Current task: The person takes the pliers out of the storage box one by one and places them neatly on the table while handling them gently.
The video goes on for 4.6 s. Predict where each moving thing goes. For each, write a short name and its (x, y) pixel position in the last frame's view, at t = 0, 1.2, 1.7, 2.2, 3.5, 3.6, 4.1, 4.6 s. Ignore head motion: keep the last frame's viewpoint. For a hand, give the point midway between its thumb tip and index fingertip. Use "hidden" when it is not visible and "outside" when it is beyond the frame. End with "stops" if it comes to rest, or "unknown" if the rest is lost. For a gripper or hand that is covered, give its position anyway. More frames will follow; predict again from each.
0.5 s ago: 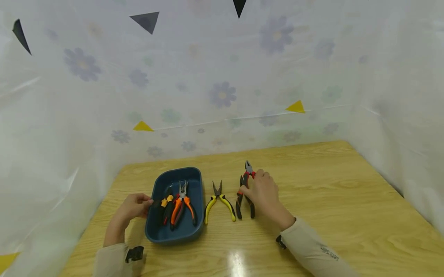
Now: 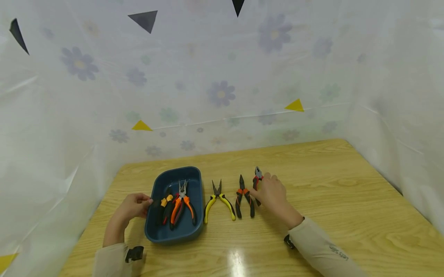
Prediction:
right hand: (259, 188) (261, 197) (262, 196) (256, 188) (180, 204) (180, 206) (178, 213) (179, 216)

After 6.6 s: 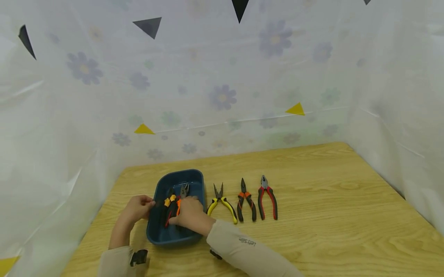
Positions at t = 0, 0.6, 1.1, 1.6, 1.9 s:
orange long-nose pliers: (182, 201) (181, 195) (186, 189) (196, 186) (205, 185)
right hand: (178, 216) (178, 208) (185, 200) (195, 197) (203, 196)

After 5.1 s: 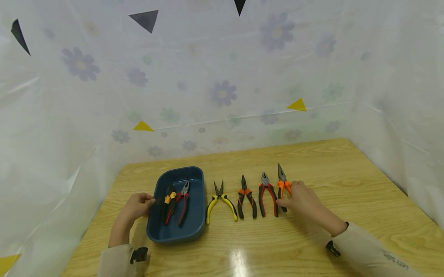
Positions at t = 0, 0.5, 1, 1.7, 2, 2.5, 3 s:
right hand: (286, 198) (288, 202) (289, 203) (288, 204) (287, 205) (288, 206) (277, 200)

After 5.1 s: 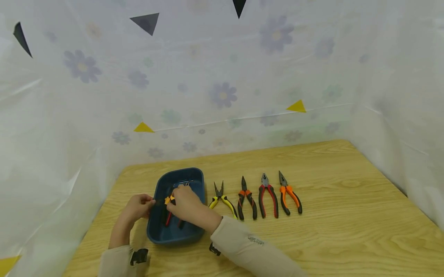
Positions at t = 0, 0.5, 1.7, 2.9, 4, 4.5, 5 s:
black pliers with yellow collars: (170, 199) (170, 198) (171, 198) (170, 199) (172, 204) (173, 197) (177, 190)
right hand: (172, 203) (164, 212) (163, 219) (169, 207) (173, 216) (173, 213) (177, 203)

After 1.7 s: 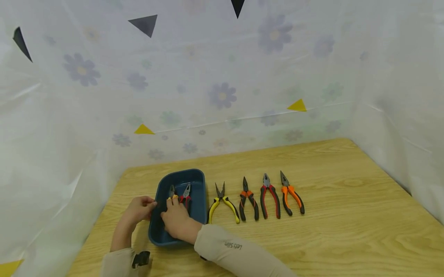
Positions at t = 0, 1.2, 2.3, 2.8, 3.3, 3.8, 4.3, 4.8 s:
black pliers with yellow collars: (172, 199) (171, 200) (174, 206) (174, 199) (178, 192) (187, 187) (202, 182) (217, 179)
right hand: (165, 221) (171, 209) (174, 218) (175, 215) (179, 205) (189, 197) (204, 193) (218, 194)

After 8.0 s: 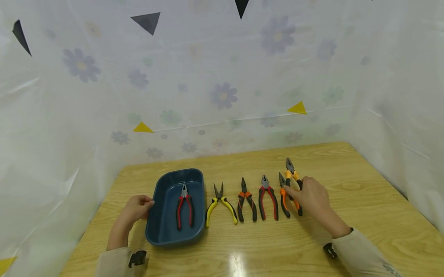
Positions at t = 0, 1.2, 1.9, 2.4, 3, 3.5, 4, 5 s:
black pliers with yellow collars: (292, 175) (306, 184) (308, 189) stops
right hand: (294, 191) (309, 200) (310, 205) (310, 205) (309, 207) (309, 209) (310, 207) (276, 192)

